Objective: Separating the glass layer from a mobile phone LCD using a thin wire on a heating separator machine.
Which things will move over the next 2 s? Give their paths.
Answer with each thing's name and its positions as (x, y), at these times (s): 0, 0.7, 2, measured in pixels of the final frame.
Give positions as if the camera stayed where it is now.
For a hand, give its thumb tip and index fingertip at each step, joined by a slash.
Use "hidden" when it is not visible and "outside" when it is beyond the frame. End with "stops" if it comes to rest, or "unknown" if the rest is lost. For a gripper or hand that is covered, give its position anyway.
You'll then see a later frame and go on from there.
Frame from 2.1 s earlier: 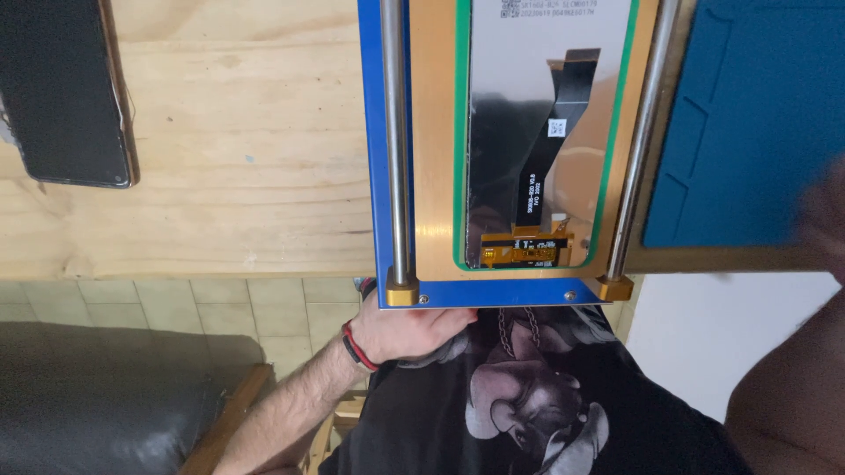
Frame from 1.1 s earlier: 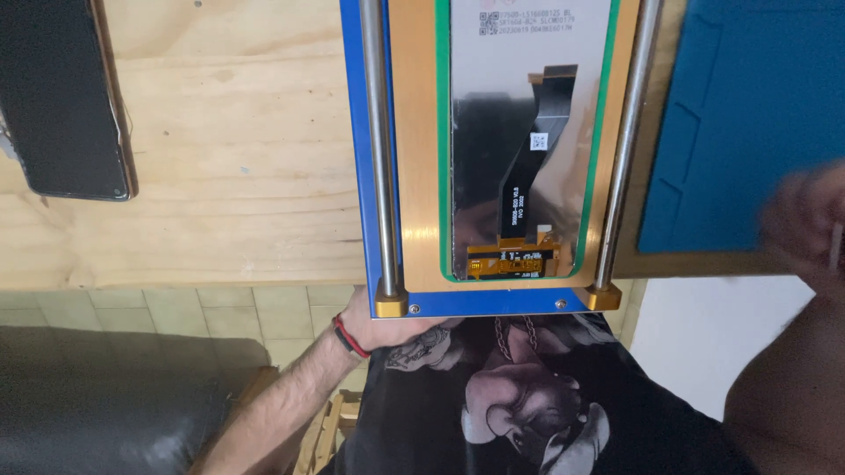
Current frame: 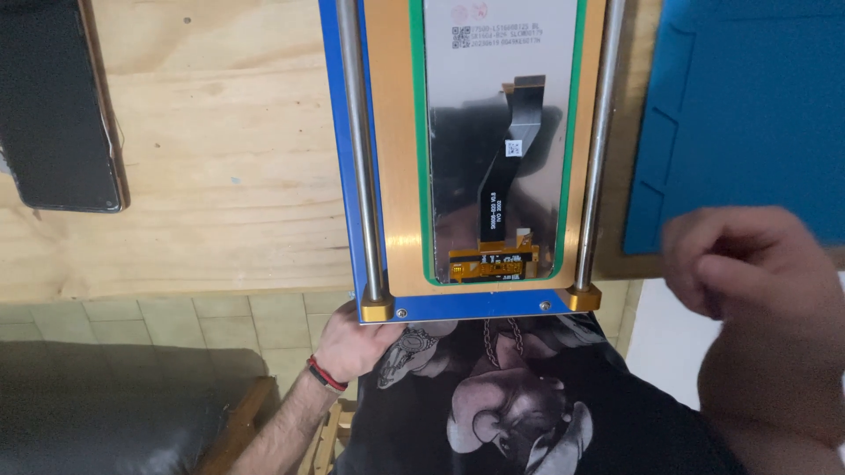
thin white stick (wire handle): (713, 301) (685, 278) (813, 273)
left hand: (388, 324)/(413, 307) (375, 329)/(390, 312) (398, 316)/(409, 298)
right hand: (694, 266)/(687, 287) (643, 235)/(665, 264) (784, 223)/(787, 261)

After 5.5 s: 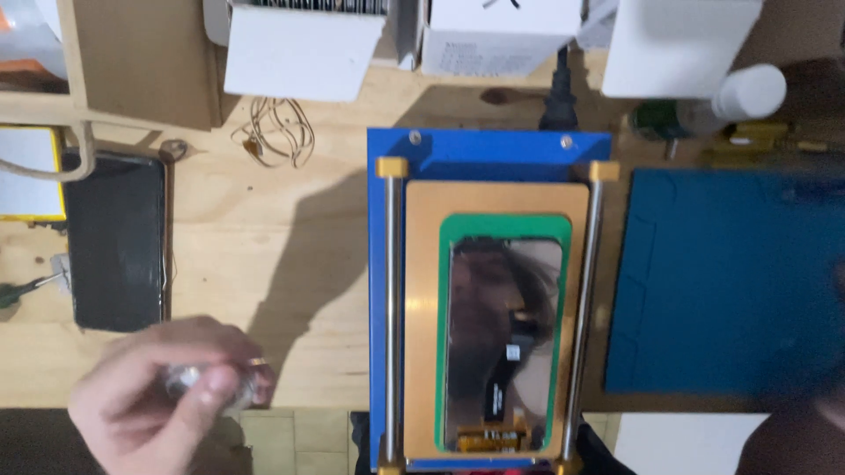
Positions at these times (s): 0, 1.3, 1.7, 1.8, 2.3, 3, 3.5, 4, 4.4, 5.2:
small spool of thin cutting wire: (209, 387) (233, 258) (244, 256) (242, 256) (215, 270) (165, 364) hidden hidden hidden (176, 375)
left hand: (230, 375)/(246, 365) (256, 238)/(260, 249) (264, 233)/(268, 250) (264, 235)/(267, 246) (230, 241)/(232, 253) (169, 327)/(182, 336) (58, 330)/(106, 326) (135, 392)/(176, 390) (104, 413)/(143, 393) (194, 339)/(204, 345)

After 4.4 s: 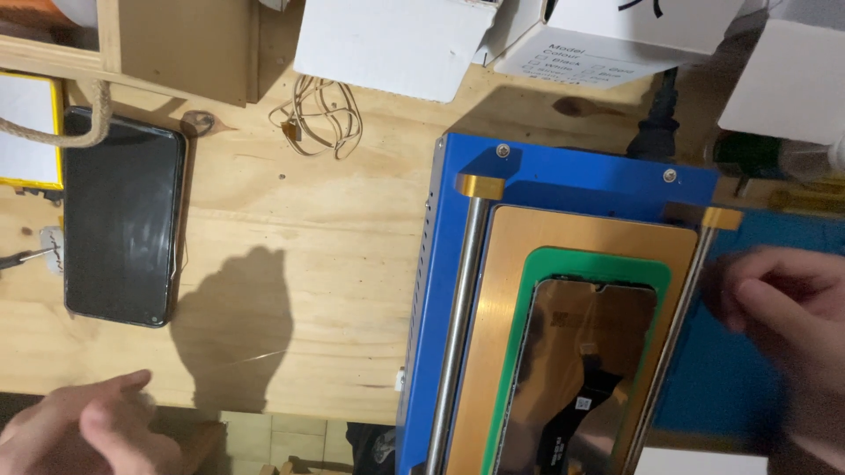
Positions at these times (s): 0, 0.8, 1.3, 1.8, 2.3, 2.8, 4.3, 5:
small spool of thin cutting wire: hidden (194, 380) (272, 334) (229, 389) (191, 397) (290, 348) (260, 365) (225, 380)
left hand: (101, 409)/(144, 386) (216, 339)/(226, 345) (297, 312)/(298, 318) (246, 354)/(255, 365) (203, 361)/(218, 373) (315, 325)/(313, 333) (287, 332)/(284, 344) (251, 340)/(249, 346)
right hand: (736, 283)/(730, 307) (728, 298)/(738, 343) (734, 361)/(735, 397) (718, 305)/(714, 339) (686, 323)/(677, 347) (696, 383)/(699, 408) (694, 365)/(688, 386) (640, 390)/(647, 415)

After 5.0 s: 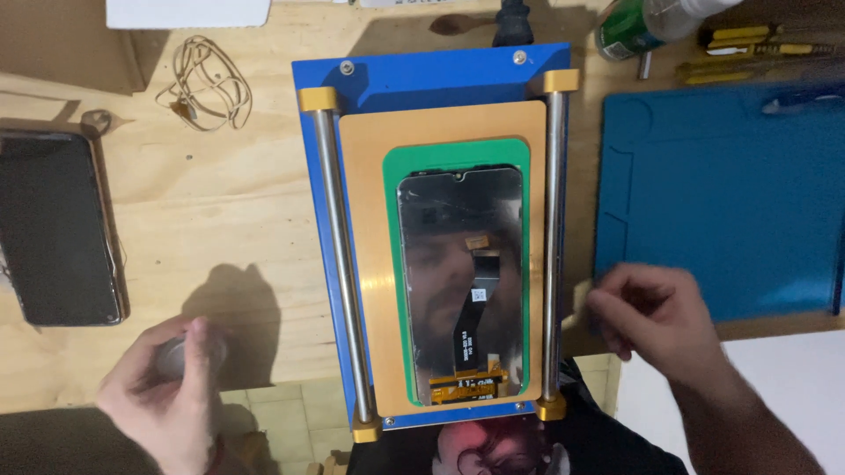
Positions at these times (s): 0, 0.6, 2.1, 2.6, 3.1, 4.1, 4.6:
small spool of thin cutting wire: (182, 359) (230, 324) (217, 311) (213, 307) (206, 340) (196, 391) (203, 378)
left hand: (200, 318)/(203, 326) (242, 291)/(248, 300) (227, 276)/(235, 290) (220, 270)/(226, 284) (214, 302)/(217, 310) (203, 347)/(210, 354) (218, 340)/(224, 344)
right hand: (589, 297)/(601, 320) (655, 322)/(654, 347) unknown

